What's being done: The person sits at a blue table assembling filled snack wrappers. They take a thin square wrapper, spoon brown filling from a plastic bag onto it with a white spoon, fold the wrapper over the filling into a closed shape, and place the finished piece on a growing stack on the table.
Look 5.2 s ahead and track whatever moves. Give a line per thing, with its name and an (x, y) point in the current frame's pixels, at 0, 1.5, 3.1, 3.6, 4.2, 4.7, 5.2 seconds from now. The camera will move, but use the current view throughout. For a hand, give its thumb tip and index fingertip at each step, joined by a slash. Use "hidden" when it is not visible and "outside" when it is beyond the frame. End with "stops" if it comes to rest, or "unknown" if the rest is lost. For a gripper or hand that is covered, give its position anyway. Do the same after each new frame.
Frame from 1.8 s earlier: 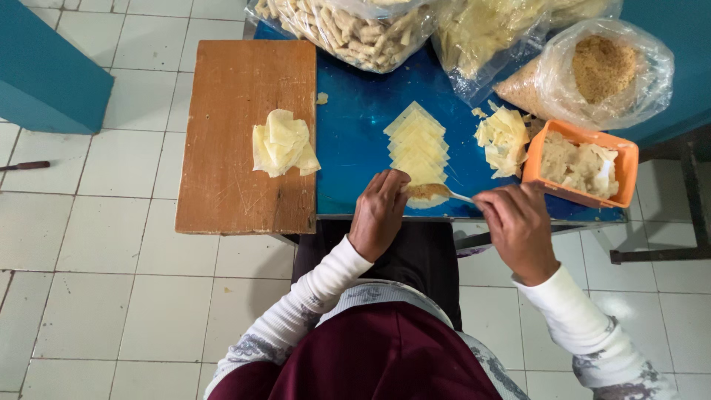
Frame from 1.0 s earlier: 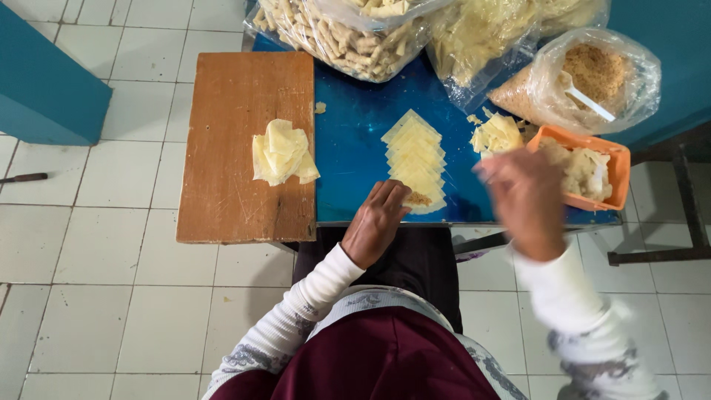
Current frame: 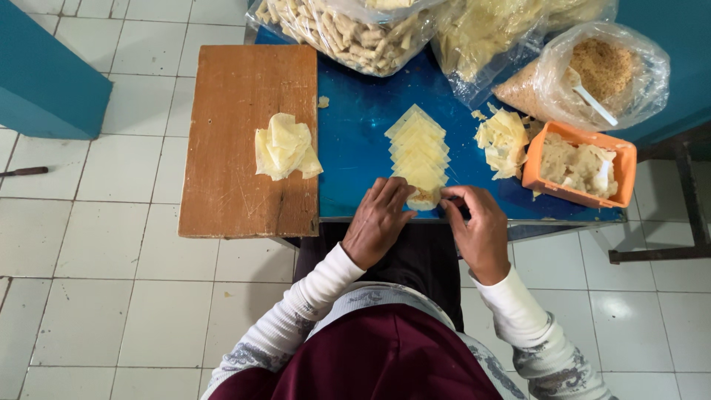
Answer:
white plastic spoon: (592, 99) (592, 99) (592, 99) (589, 99) (586, 99) (587, 105) (555, 124)
thin yellow square wrapper: (422, 196) (420, 193) (427, 161) hidden hidden hidden hidden
left hand: (413, 216)/(413, 189) (417, 195)/(414, 187) (420, 220)/(420, 190) (422, 217)/(422, 188) (417, 220)/(417, 190) (417, 218)/(416, 190) (401, 191)/(387, 180)
right hand: (444, 201)/(448, 192) (424, 196)/(425, 185) (426, 156)/(427, 118) outside (600, 116)/(605, 112) (603, 117)/(604, 111) (579, 145)/(574, 132)

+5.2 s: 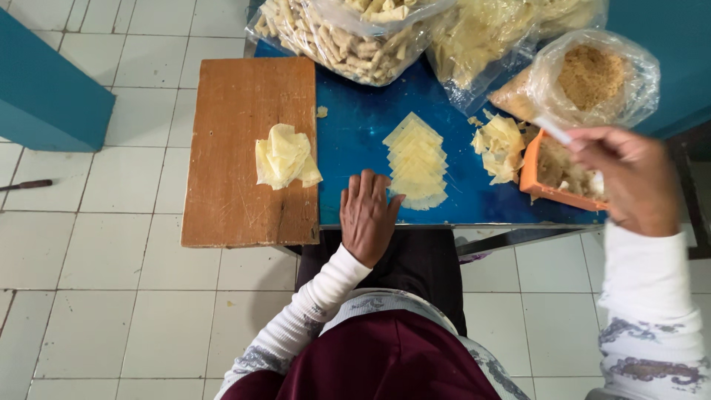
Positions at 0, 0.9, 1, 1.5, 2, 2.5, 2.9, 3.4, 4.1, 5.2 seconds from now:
white plastic spoon: (551, 129) (442, 191) (447, 192) (595, 98) (588, 109) stops
thin yellow square wrapper: (421, 192) (420, 194) (421, 193) (420, 193) (423, 194) (422, 195) (420, 195) (420, 193) (416, 191) (420, 175)
left hand: (400, 198)/(387, 186) (397, 194)/(398, 193) (397, 193)/(397, 192) (396, 189)/(394, 194) (410, 204)/(405, 185) (413, 212)/(409, 186) (413, 212)/(411, 185) (415, 212)/(412, 191) (414, 194)/(409, 187) (400, 203)/(409, 182)
right hand: (576, 148)/(570, 136) (470, 196)/(468, 192) (475, 198)/(474, 193) (627, 116)/(617, 108) (447, 200)/(453, 190) (443, 196)/(448, 188) (441, 197)/(437, 188) (433, 192)/(436, 188) (421, 192)/(421, 182) (436, 187)/(421, 163)

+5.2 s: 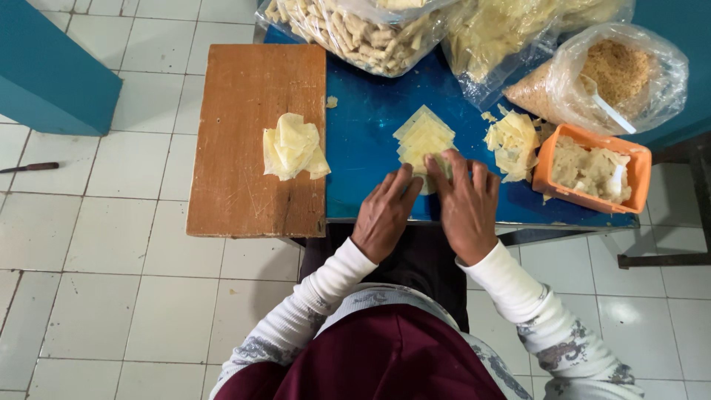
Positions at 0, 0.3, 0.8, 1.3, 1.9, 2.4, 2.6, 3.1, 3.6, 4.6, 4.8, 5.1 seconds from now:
white plastic spoon: (608, 108) (608, 108) (608, 108) (608, 108) (603, 101) (601, 89) (599, 90) (572, 125) (455, 177) (619, 97) (598, 86) (608, 95)
thin yellow square wrapper: (429, 170) (440, 134) (451, 110) hidden hidden hidden hidden hidden hidden hidden hidden hidden
left hand: (407, 198)/(417, 177) (416, 200)/(420, 184) (419, 204)/(423, 184) (424, 212)/(424, 189) (425, 211)/(423, 188) (424, 212)/(423, 188) (423, 212)/(422, 188) (408, 185)/(397, 169) (408, 181)/(399, 176) (404, 185)/(419, 170) (400, 181)/(415, 162) (407, 174)/(413, 162)
right hand: (444, 183)/(430, 158) (450, 155)/(427, 123) (449, 105)/(456, 66) unknown

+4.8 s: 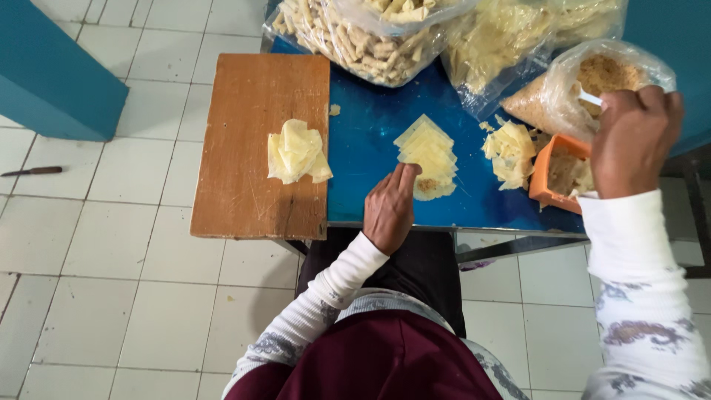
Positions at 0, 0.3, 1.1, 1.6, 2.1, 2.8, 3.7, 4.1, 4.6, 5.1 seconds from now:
thin yellow square wrapper: (430, 183) (429, 184) (430, 186) (430, 179) (426, 181) (426, 177) (425, 168) (437, 139) (452, 113) hidden
left hand: (399, 188)/(415, 170) (407, 181)/(412, 169) (426, 188)/(420, 161) (420, 182)/(421, 178) (422, 186)/(421, 179) (417, 174)/(417, 170) (409, 187)/(418, 166) (411, 198)/(423, 174) (412, 200)/(424, 174) (406, 201)/(427, 175)
right hand: (615, 118)/(613, 110) (473, 179)/(473, 172) (449, 191)/(445, 177) (441, 177)/(441, 170) (434, 185)/(435, 178) (431, 178)/(434, 170) (443, 183)/(429, 165) (449, 159)/(423, 132) (452, 104)/(454, 79) unknown

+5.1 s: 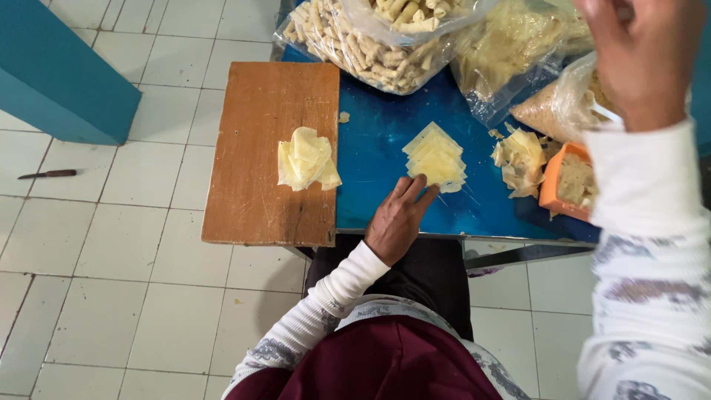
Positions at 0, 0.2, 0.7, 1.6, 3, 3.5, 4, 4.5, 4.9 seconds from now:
white plastic spoon: (607, 112) (607, 112) (621, 112) (627, 120) (455, 174) (474, 162) (610, 115) (609, 127) (609, 127)
left hand: (414, 208)/(435, 181) (412, 207)/(435, 182) (407, 207)/(433, 185) (419, 183)/(407, 177) (419, 174)/(412, 165) (428, 177)/(419, 167) (427, 186)/(425, 169) (429, 189)/(426, 169) (431, 192)/(427, 170)

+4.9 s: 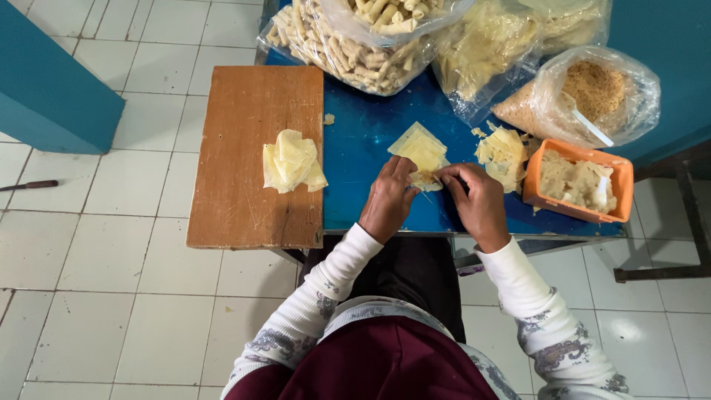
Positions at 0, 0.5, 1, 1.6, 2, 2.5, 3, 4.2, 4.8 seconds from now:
thin yellow square wrapper: (425, 177) (423, 177) (421, 168) (420, 173) (422, 169) (421, 170) (428, 166) (425, 148) (472, 78)
left hand: (419, 192)/(414, 170) (421, 192)/(417, 174) (409, 167)/(413, 166) (419, 173)/(413, 170) (414, 167)/(408, 167) (417, 171)/(411, 167) (420, 170)/(413, 168) (410, 190)/(416, 171) (413, 192)/(419, 172)
right hand: (445, 178)/(443, 172) (437, 174)/(436, 170) (430, 172)/(426, 165) (427, 178)/(429, 171) (433, 176)/(431, 163) (427, 173)/(427, 166) (441, 174)/(442, 152) (437, 162)/(417, 136) (469, 69)/(474, 54)

